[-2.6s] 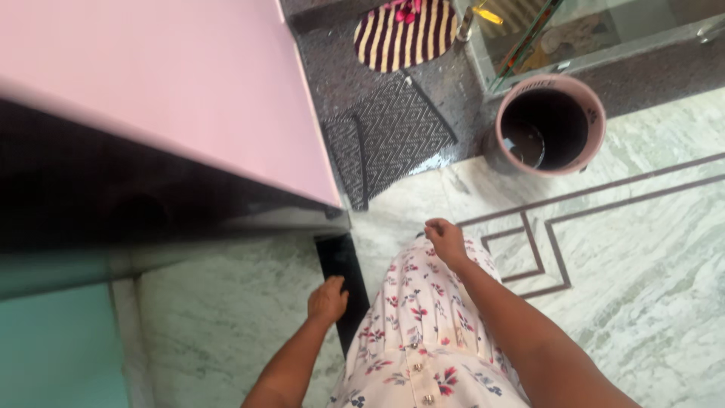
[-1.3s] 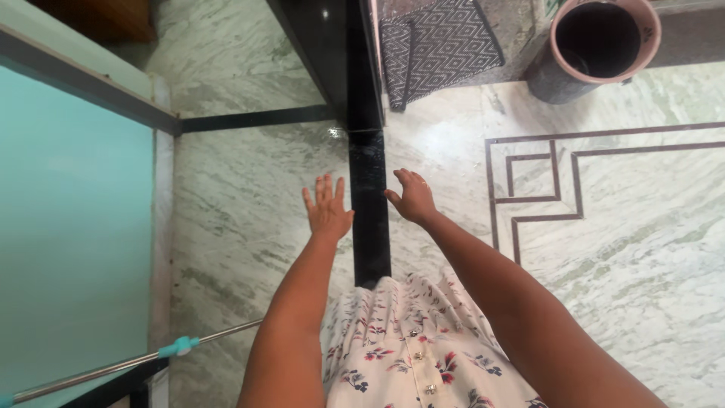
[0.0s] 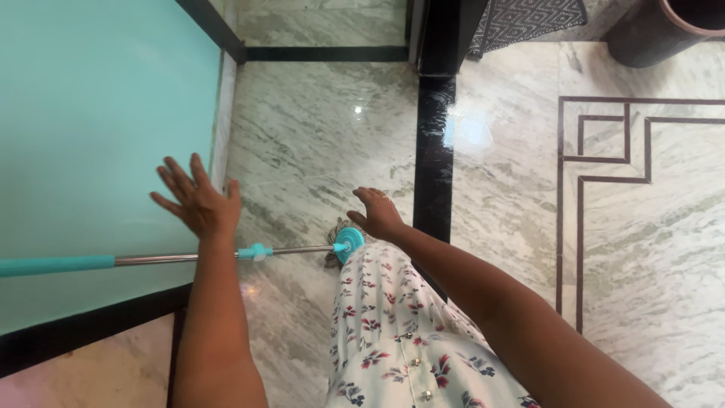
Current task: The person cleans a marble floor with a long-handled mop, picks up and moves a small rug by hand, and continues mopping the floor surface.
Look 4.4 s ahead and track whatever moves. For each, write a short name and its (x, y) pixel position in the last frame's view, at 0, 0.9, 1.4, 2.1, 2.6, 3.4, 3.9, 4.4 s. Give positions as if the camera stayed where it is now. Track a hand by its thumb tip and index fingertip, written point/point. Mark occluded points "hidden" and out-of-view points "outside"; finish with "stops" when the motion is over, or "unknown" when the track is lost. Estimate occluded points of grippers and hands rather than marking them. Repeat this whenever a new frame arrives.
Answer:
turquoise long-handled spin mop: (142, 260) (142, 260) (142, 260) (168, 267) (220, 298) (349, 283) (225, 300) (110, 324)
left hand: (234, 182)/(194, 154) outside (22, 256)/(11, 273) (6, 288)/(15, 270) outside (254, 379)/(254, 358) outside outside
right hand: (350, 213)/(356, 190) (197, 276)/(202, 233) (190, 282)/(186, 238) (192, 272)/(195, 255) (252, 294)/(253, 285) (366, 270)/(378, 259) (272, 283)/(273, 274) (170, 308)/(170, 295)

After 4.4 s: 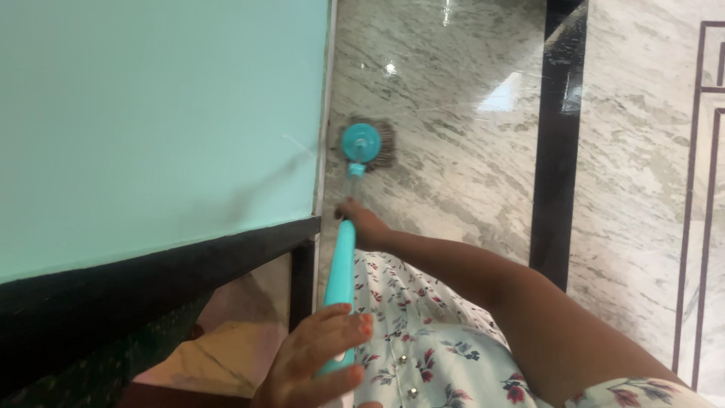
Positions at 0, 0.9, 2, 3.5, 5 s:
turquoise long-handled spin mop: (347, 228) (467, 235) (607, 260) (346, 318) (616, 337)
left hand: (376, 402)/(360, 369) (463, 373)/(454, 361) (594, 328)/(629, 315) outside outside
right hand: (341, 232)/(338, 218) (432, 242)/(436, 227) (564, 256)/(576, 243) (339, 316)/(335, 302) (566, 319)/(571, 305)

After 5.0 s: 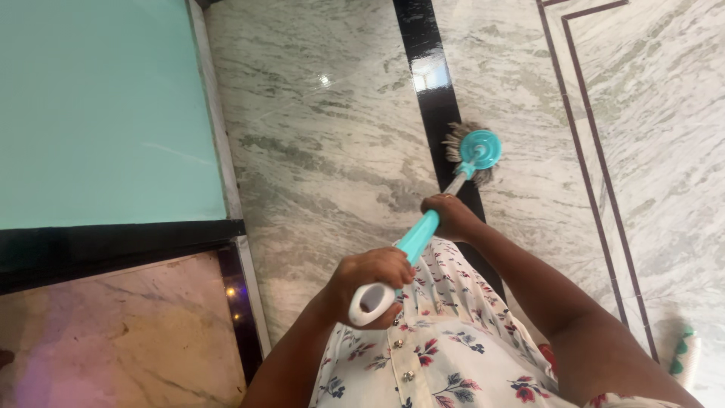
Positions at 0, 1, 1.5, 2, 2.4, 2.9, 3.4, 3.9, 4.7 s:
turquoise long-handled spin mop: (431, 219) (258, 299) (171, 357) (218, 351) (290, 343) (405, 295) (410, 302) (286, 371) outside
left hand: (396, 305)/(395, 286) outside outside outside outside outside/(360, 386) outside/(369, 402) outside outside
right hand: (425, 228)/(423, 213) (291, 290)/(288, 281) (213, 349)/(197, 339) (243, 347)/(236, 337) (302, 340)/(301, 326) (405, 291)/(406, 277) (415, 291)/(414, 279) (312, 346)/(307, 337) outside

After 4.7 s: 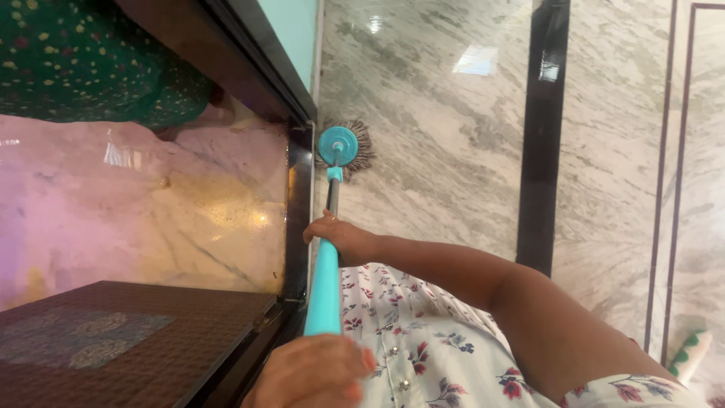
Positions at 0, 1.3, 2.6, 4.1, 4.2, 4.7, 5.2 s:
turquoise long-handled spin mop: (327, 246) (526, 251) (481, 283) (355, 331) (368, 334) (460, 348) (528, 343)
left hand: (348, 394)/(352, 377) (548, 368)/(548, 348) outside/(498, 394) outside outside outside outside
right hand: (326, 261)/(312, 243) (480, 251)/(486, 241) (447, 274)/(452, 264) (342, 324)/(342, 308) (352, 327)/(354, 311) (422, 331)/(429, 316) (484, 319)/(491, 308)

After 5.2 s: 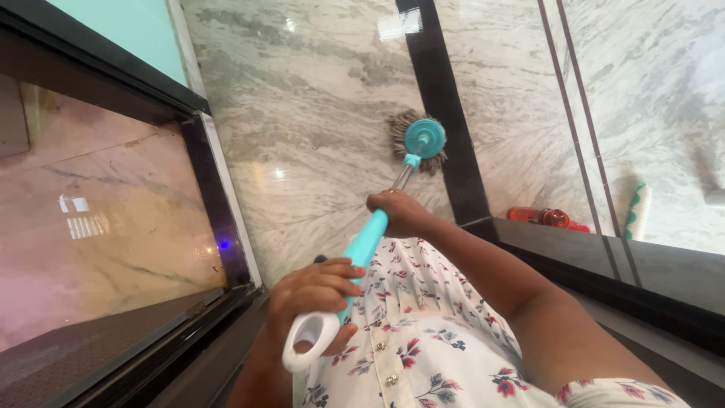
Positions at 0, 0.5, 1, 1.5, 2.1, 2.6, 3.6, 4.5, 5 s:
turquoise long-handled spin mop: (378, 218) (391, 217) (312, 260) (211, 317) (178, 349) (216, 356) (390, 297) (392, 304) (293, 377)
left hand: (360, 325)/(341, 304) (350, 311)/(349, 289) (254, 383)/(244, 364) outside outside outside outside outside outside
right hand: (375, 226)/(376, 212) (395, 221)/(395, 208) (330, 256)/(327, 243) (243, 304)/(232, 292) (213, 336)/(204, 326) (244, 344)/(240, 333) (388, 286)/(387, 275) (395, 287)/(391, 272) (311, 353)/(299, 337)

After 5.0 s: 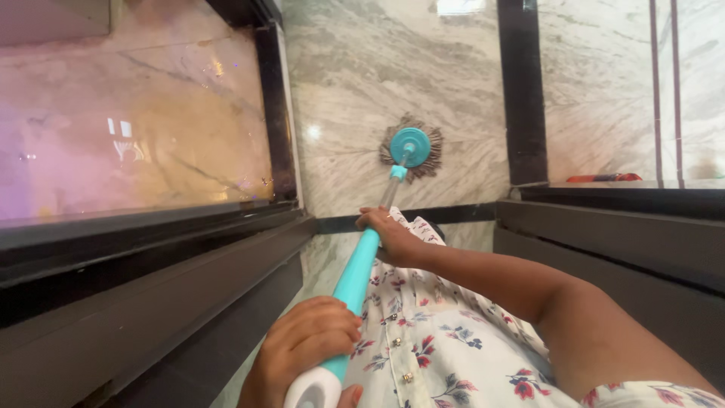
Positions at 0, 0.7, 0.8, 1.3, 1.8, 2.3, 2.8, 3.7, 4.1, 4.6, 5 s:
turquoise long-handled spin mop: (370, 236) (285, 274) (282, 279) (303, 294) (365, 292) (419, 273) (413, 272) (297, 304) (325, 289) (414, 238) (484, 201)
left hand: (361, 382)/(346, 352) outside/(275, 393) outside/(269, 388) outside outside (392, 406)/(364, 375) (372, 391)/(355, 371) outside outside (410, 379)/(389, 371) (476, 301)/(462, 282)
right hand: (369, 246)/(361, 226) (295, 284)/(282, 264) (290, 289)/(278, 268) (303, 306)/(298, 288) (359, 301)/(356, 282) (407, 278)/(407, 258) (410, 272)/(408, 255) (300, 314)/(293, 297) (328, 300)/(322, 282) (399, 254)/(397, 238) (457, 218)/(458, 201)

